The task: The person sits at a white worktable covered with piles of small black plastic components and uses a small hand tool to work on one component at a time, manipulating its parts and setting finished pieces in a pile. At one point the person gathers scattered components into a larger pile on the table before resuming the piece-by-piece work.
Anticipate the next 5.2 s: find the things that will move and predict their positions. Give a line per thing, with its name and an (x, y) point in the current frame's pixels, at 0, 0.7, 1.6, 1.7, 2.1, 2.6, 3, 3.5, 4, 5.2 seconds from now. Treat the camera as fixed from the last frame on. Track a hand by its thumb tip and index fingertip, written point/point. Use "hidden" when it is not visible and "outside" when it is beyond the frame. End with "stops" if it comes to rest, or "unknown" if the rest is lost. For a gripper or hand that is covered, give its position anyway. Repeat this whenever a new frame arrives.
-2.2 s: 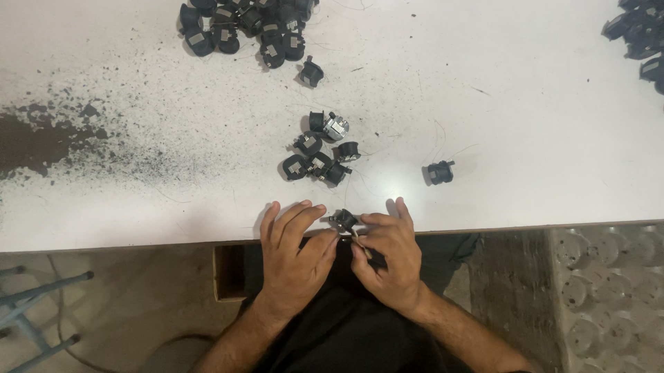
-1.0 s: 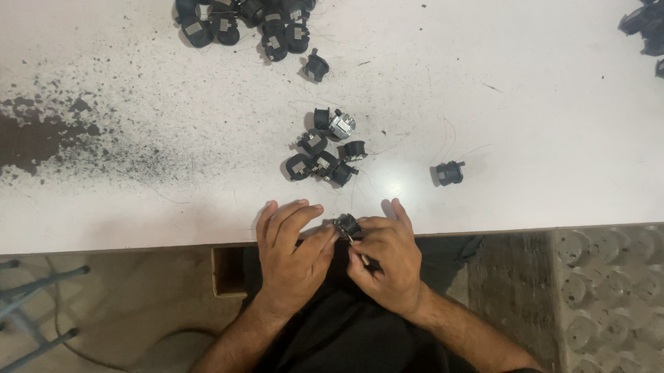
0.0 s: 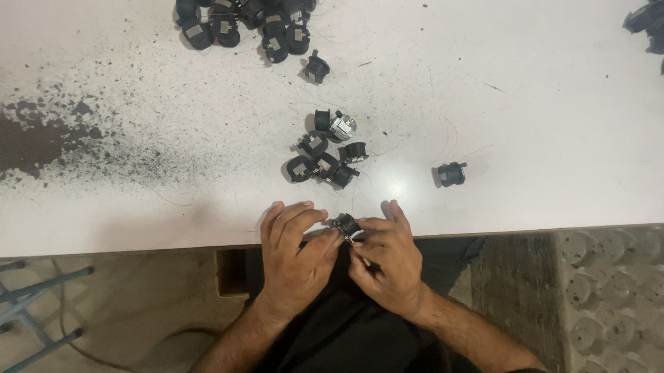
small hand snips: (357, 248) (349, 247) (371, 210) (372, 210) (374, 212) (373, 211) (364, 260) (364, 253) (501, 235) (400, 212)
black plastic coil component: (345, 225) (342, 226) (348, 228) (347, 229) (349, 228) (352, 230) (353, 236) (357, 236) (493, 203) (507, 176)
black plastic coil component: (450, 174) (450, 174) (450, 174) (450, 174) (450, 174) (450, 174) (450, 174) (450, 174) (450, 174) (370, 222)
left hand: (340, 239)/(336, 233) (332, 242)/(333, 234) (337, 238)/(338, 224) (335, 239)/(334, 218) (332, 240)/(332, 232) (337, 237)/(335, 233) (343, 248)/(335, 244) (346, 251)/(339, 247) (465, 209)/(421, 188) (370, 242)/(364, 233)
right hand: (353, 251)/(360, 251) (347, 251)/(352, 255) (355, 246)/(364, 222) (356, 247)/(365, 225) (358, 248)/(369, 229) (361, 251)/(368, 228) (363, 264)/(370, 260) (363, 263)/(367, 260) (486, 223)/(500, 220) (382, 240)/(395, 223)

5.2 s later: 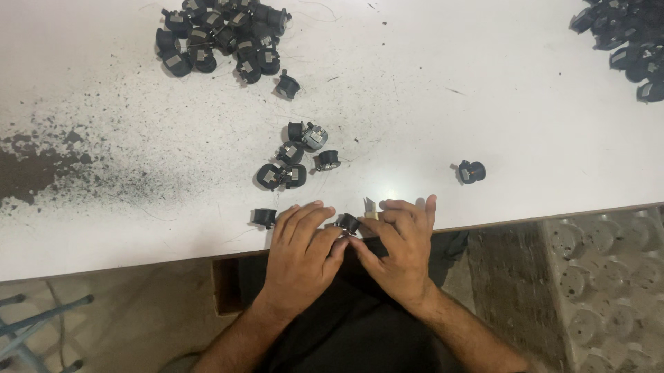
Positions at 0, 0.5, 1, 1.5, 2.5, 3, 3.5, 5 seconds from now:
small hand snips: (370, 211) (362, 247) (358, 244) (360, 244) (357, 242) (351, 243) (349, 244) (369, 209)
black plastic coil component: (347, 224) (346, 225) (346, 222) (348, 222) (346, 220) (342, 223) (339, 223) (371, 225)
right hand: (357, 239)/(366, 222) (359, 252)/(362, 244) (356, 249)/(359, 243) (356, 250)/(361, 246) (356, 251)/(362, 249) (353, 252)/(358, 253) (354, 252)/(353, 252) (354, 246)/(362, 222)

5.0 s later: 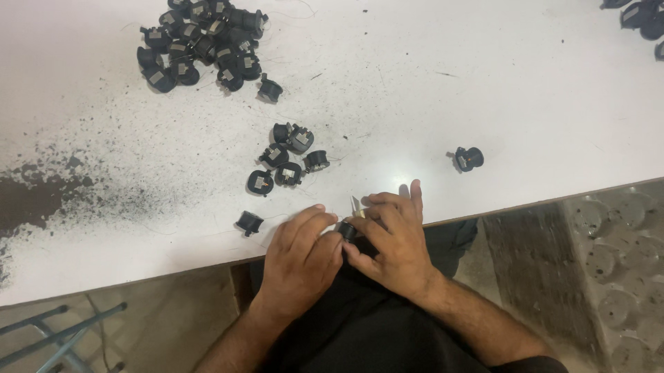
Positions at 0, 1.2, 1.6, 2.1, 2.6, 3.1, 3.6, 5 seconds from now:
small hand snips: (358, 208) (350, 258) (349, 250) (387, 209) (307, 218) (334, 213) (337, 214) (334, 254)
black plastic coil component: (347, 230) (345, 232) (345, 231) (404, 144) stops
black plastic coil component: (248, 222) (248, 222) (248, 222) (248, 222) (305, 240) (325, 229) (326, 229) (321, 228)
left hand: (338, 239)/(334, 236) (332, 248)/(322, 248) (333, 250)/(324, 250) (236, 256)/(251, 228) (289, 255)/(297, 232) (303, 264)/(293, 256) (286, 267)/(275, 270) (311, 241)/(307, 237)
right hand: (346, 247)/(352, 222) (354, 262)/(357, 257) (352, 259)/(353, 256) (390, 223)/(384, 220) (309, 264)/(306, 229) (323, 246)/(329, 224) (320, 245)/(329, 224) (329, 250)/(330, 246)

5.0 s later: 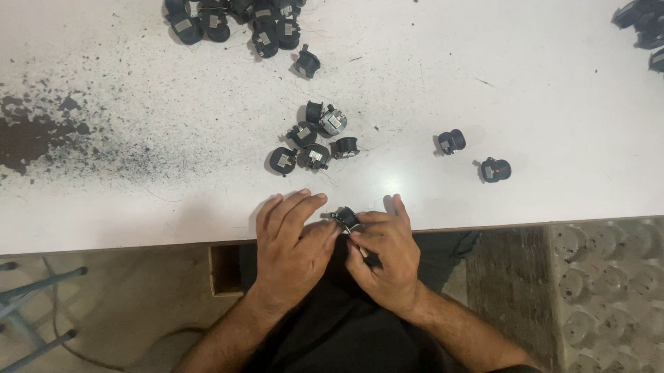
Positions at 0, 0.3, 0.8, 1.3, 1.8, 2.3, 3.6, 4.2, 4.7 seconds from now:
small hand snips: (359, 247) (351, 247) (347, 239) (360, 198) (357, 206) (376, 232) (415, 209) (375, 199) (372, 209)
black plastic coil component: (345, 218) (343, 217) (340, 219) (343, 219) (346, 225) (348, 229) (421, 160) stops
black plastic coil component: (282, 160) (282, 160) (282, 160) (282, 160) (282, 160) (282, 160) (279, 153) (350, 224) (349, 221)
left hand: (337, 230)/(333, 225) (332, 232)/(330, 227) (327, 235)/(326, 229) (329, 231)/(327, 225) (337, 237)/(334, 232) (336, 242)/(327, 238) (323, 181)/(290, 180) (349, 242)/(353, 215) (338, 242)/(342, 231)
right hand: (352, 242)/(358, 238) (349, 250)/(356, 250) (348, 246)/(349, 247) (344, 236)/(352, 209) (346, 243)/(352, 218) (360, 250)/(366, 240) (411, 218)/(419, 211) (365, 241)/(368, 211) (355, 240)/(367, 223)

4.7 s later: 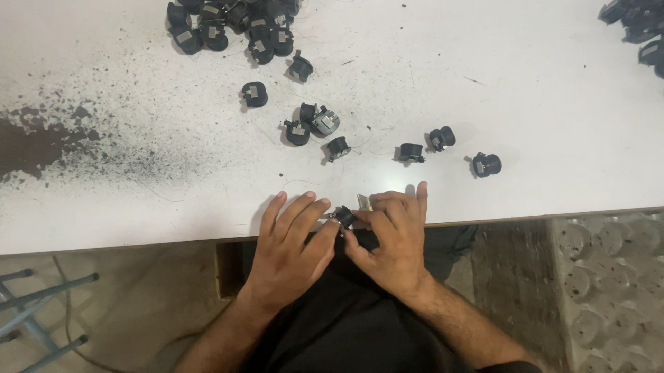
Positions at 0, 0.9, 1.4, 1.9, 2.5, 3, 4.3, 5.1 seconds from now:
small hand snips: (364, 204) (352, 239) (350, 234) (344, 234) (358, 227) (356, 197) (354, 235) (365, 194)
black plastic coil component: (343, 217) (341, 214) (341, 215) (337, 215) (338, 213) (337, 215) (350, 222) (427, 168)
black plastic coil component: (337, 148) (337, 148) (337, 148) (337, 148) (337, 148) (337, 148) (337, 148) (344, 209)
left hand: (331, 236)/(334, 224) (330, 230)/(327, 225) (333, 225)/(329, 223) (323, 229)/(323, 225) (323, 231)/(320, 218) (320, 225)/(319, 218) (339, 234)/(331, 229) (318, 228)/(322, 208)
right hand: (348, 234)/(359, 217) (348, 238)/(352, 233) (346, 239)/(349, 235) (344, 241)/(346, 241) (355, 234)/(349, 225) (338, 229)/(348, 205) (355, 242)/(358, 237) (347, 224)/(358, 201)

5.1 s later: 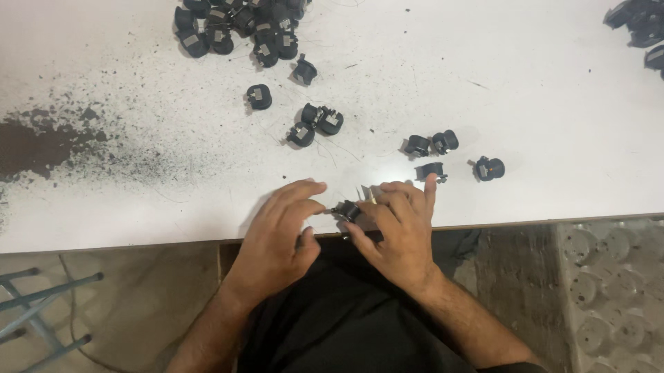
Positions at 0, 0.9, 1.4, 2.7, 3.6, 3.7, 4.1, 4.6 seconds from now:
small hand snips: (367, 197) (357, 248) (356, 246) (351, 242) (367, 203) (368, 203) (365, 205) (364, 207)
left hand: (320, 230)/(324, 210) (336, 238)/(334, 234) (337, 232)/(333, 229) (333, 237)/(334, 231) (334, 223)/(330, 217) (331, 226)/(328, 221) (329, 227)/(328, 228) (339, 233)/(336, 230)
right hand: (349, 226)/(360, 204) (351, 246)/(356, 241) (352, 246)/(356, 244) (352, 250)/(353, 248) (348, 234)/(357, 212) (349, 234)/(359, 212) (351, 238)/(358, 216) (350, 241)/(357, 219)

